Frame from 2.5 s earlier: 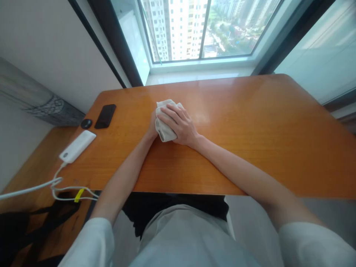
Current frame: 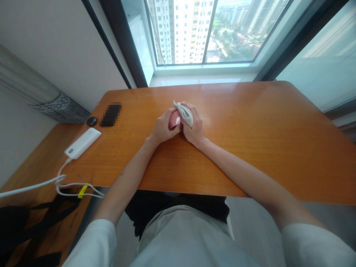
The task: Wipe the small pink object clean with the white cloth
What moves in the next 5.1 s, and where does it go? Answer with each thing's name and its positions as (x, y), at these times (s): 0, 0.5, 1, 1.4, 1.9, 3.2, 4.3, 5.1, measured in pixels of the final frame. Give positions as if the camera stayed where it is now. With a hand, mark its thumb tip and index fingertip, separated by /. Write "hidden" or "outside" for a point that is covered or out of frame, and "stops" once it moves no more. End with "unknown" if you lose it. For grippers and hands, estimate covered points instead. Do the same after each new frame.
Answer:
folded white cloth: (184, 114) (184, 111) (191, 107) (190, 107) (184, 111) (183, 111) (182, 112) (186, 108)
right hand: (181, 116)/(179, 104) (182, 115)/(179, 101) (188, 111)/(187, 95) (187, 110)/(186, 96) (181, 115)/(180, 100) (182, 116)/(177, 103) (180, 119)/(175, 104) (183, 114)/(183, 99)

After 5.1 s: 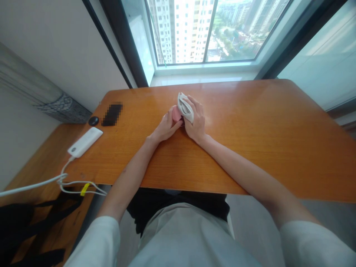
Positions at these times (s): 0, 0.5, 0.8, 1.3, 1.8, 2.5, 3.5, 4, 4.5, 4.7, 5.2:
folded white cloth: (186, 108) (189, 109) (181, 110) (187, 108) (188, 109) (180, 109) (183, 109) (178, 113) (187, 109) (186, 107) (180, 110)
small pink object: (177, 114) (177, 116) (173, 116) (176, 116) (176, 115) (172, 116) (173, 115) (169, 117) (176, 115) (176, 114) (170, 116)
left hand: (182, 122)/(177, 107) (180, 119)/(176, 107) (179, 118)/(175, 107) (179, 119)/(175, 107) (179, 118)/(174, 108) (178, 118)/(173, 109) (179, 118)/(173, 108) (180, 120)/(174, 111) (178, 117)/(173, 107) (179, 121)/(174, 107) (179, 119)/(171, 103)
right hand: (183, 113)/(183, 98) (187, 108)/(179, 100) (180, 115)/(176, 102) (185, 110)/(179, 100) (185, 110)/(180, 98) (179, 115)/(175, 101) (181, 115)/(177, 100) (174, 123)/(169, 107) (186, 109)/(180, 100) (184, 112)/(181, 99) (178, 117)/(174, 102)

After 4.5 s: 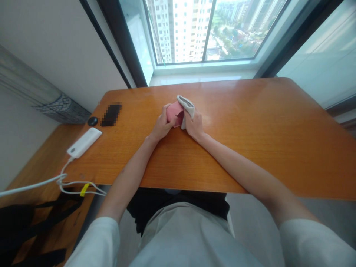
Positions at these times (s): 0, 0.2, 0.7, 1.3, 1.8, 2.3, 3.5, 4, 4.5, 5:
folded white cloth: (186, 108) (185, 107) (179, 109) (177, 111) (178, 109) (181, 108) (172, 112) (176, 108) (181, 107) (186, 107)
small pink object: (175, 114) (175, 114) (170, 115) (168, 116) (170, 116) (171, 115) hidden (169, 116) (172, 115) (173, 113)
right hand: (185, 109)/(179, 99) (183, 111)/(180, 98) (177, 116)/(173, 101) (176, 120)/(170, 104) (178, 116)/(172, 101) (179, 113)/(174, 99) (170, 123)/(164, 109) (175, 116)/(169, 103) (179, 112)/(173, 100) (183, 110)/(177, 97)

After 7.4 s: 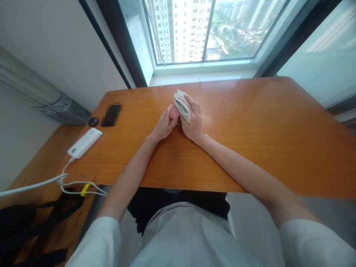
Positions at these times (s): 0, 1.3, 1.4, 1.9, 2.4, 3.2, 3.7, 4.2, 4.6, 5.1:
folded white cloth: (182, 106) (178, 109) (173, 113) (173, 114) (179, 108) (186, 109) (180, 108) stops
right hand: (180, 113)/(177, 98) (176, 118)/(171, 103) (171, 125)/(165, 109) (170, 126)/(163, 110) (179, 112)/(172, 103) (186, 103)/(179, 106) (179, 111)/(172, 103) (174, 118)/(169, 105) (177, 112)/(172, 104) (175, 116)/(171, 105)

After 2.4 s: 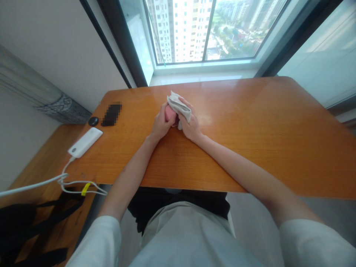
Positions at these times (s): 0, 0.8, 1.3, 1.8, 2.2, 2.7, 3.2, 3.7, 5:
folded white cloth: (180, 108) (187, 108) (180, 107) (177, 109) (180, 107) (180, 107) (173, 113) (187, 110) (173, 112)
right hand: (179, 112)/(173, 102) (186, 103)/(179, 105) (179, 111)/(173, 103) (175, 118)/(169, 105) (177, 112)/(172, 103) (176, 115)/(172, 104) (170, 125)/(165, 110) (187, 103)/(180, 109) (169, 125)/(164, 110)

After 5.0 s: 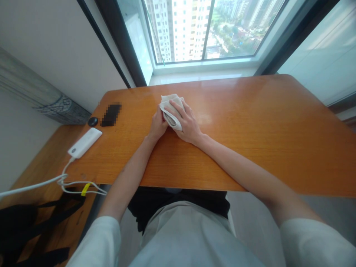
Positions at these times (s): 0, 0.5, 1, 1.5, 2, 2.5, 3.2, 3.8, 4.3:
folded white cloth: (172, 112) (185, 109) (186, 104) (187, 106) (175, 108) (176, 108) (181, 106) (169, 114) (171, 112)
right hand: (168, 124)/(163, 110) (184, 103)/(177, 110) (183, 109)/(183, 93) (185, 104)/(178, 103) (172, 120)/(168, 103) (173, 118)/(169, 103) (177, 114)/(176, 97) (170, 128)/(159, 113) (169, 125)/(163, 109)

